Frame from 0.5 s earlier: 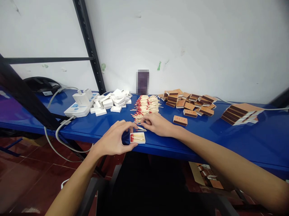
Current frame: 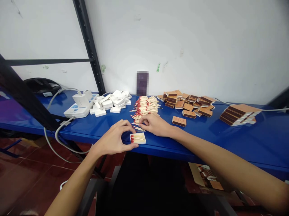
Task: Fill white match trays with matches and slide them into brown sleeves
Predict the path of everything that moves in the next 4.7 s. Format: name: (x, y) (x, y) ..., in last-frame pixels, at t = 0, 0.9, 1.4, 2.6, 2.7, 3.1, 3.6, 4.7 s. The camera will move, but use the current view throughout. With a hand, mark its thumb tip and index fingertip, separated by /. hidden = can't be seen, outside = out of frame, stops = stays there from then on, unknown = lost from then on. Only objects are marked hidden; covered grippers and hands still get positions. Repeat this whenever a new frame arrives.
small bunch of red-tipped matches: (140, 129) (137, 129) (143, 131) (145, 128) (144, 126) (137, 133) (139, 134) (140, 133)
right hand: (140, 125)/(141, 127) (141, 132)/(142, 133) (150, 132)/(148, 132) (151, 132)/(150, 130) (149, 130)/(149, 128) (142, 135)/(139, 135) (146, 134)/(142, 135) (146, 135)/(148, 135)

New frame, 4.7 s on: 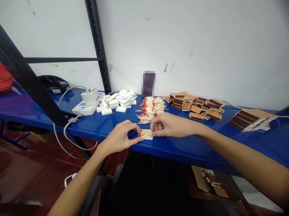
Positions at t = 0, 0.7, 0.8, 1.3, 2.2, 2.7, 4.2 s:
brown matchbox sleeve: hidden (186, 123) (186, 123) (186, 123) (186, 124) (162, 138) (158, 138)
right hand: (153, 136)/(154, 135) (146, 134)/(150, 137) (145, 138)/(148, 138) (144, 133)/(146, 134) (187, 126)/(184, 117) (168, 143)/(164, 136) (160, 145)/(159, 136)

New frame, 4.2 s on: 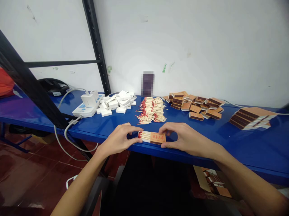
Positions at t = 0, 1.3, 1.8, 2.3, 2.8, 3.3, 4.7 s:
brown matchbox sleeve: (158, 139) hidden hidden (239, 131) (236, 122) (241, 121) (241, 121)
white match tray: (121, 110) (121, 110) (121, 110) (121, 110) (121, 110) (120, 110) (146, 132)
left hand: (143, 139)/(144, 131) (159, 168)/(167, 159) unknown
right hand: (161, 145)/(159, 136) (161, 137)/(159, 136) (181, 133)/(180, 134) (233, 133)/(230, 132) (233, 127)/(227, 123) (206, 123)/(200, 115) (149, 125)/(141, 123)

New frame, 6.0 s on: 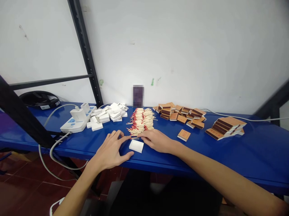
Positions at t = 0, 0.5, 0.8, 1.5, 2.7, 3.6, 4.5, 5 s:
left hand: (133, 152)/(132, 138) (131, 152)/(133, 145) (129, 147)/(132, 143) (123, 146)/(129, 144) (123, 127)/(128, 133) (127, 139)/(128, 135) (129, 141)/(132, 138) (130, 142)/(135, 137)

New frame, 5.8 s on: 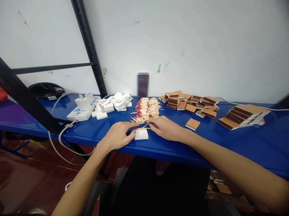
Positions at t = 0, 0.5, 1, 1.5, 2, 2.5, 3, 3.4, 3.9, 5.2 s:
single matchstick: (146, 125) (149, 126) (150, 113) hidden hidden hidden hidden hidden hidden hidden
left hand: (136, 130)/(139, 125) (139, 143)/(141, 135) (138, 144)/(141, 135) (139, 144)/(141, 136) (138, 144)/(141, 135) (134, 125)/(136, 124) (138, 125)/(135, 127) (134, 125)/(134, 128) (133, 123)/(133, 121) (132, 124)/(130, 126)
right hand: (150, 125)/(147, 128) (150, 127)/(149, 128) (150, 116)/(150, 120) (152, 118)/(150, 122) (149, 124)/(147, 126) (146, 127)/(143, 126) (147, 131)/(149, 130) (147, 128)/(148, 130) (141, 130)/(143, 131) (143, 131)/(143, 132)

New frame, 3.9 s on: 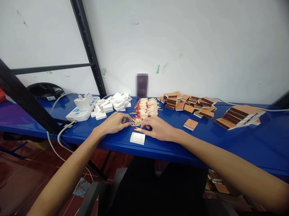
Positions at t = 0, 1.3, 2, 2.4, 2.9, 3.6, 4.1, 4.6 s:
left hand: (131, 123)/(132, 122) (130, 124)/(129, 126) (134, 126)/(133, 129) (139, 125)/(138, 129) (138, 145)/(133, 137) (137, 147)/(132, 138) (138, 146)/(135, 138) (131, 138)/(124, 140)

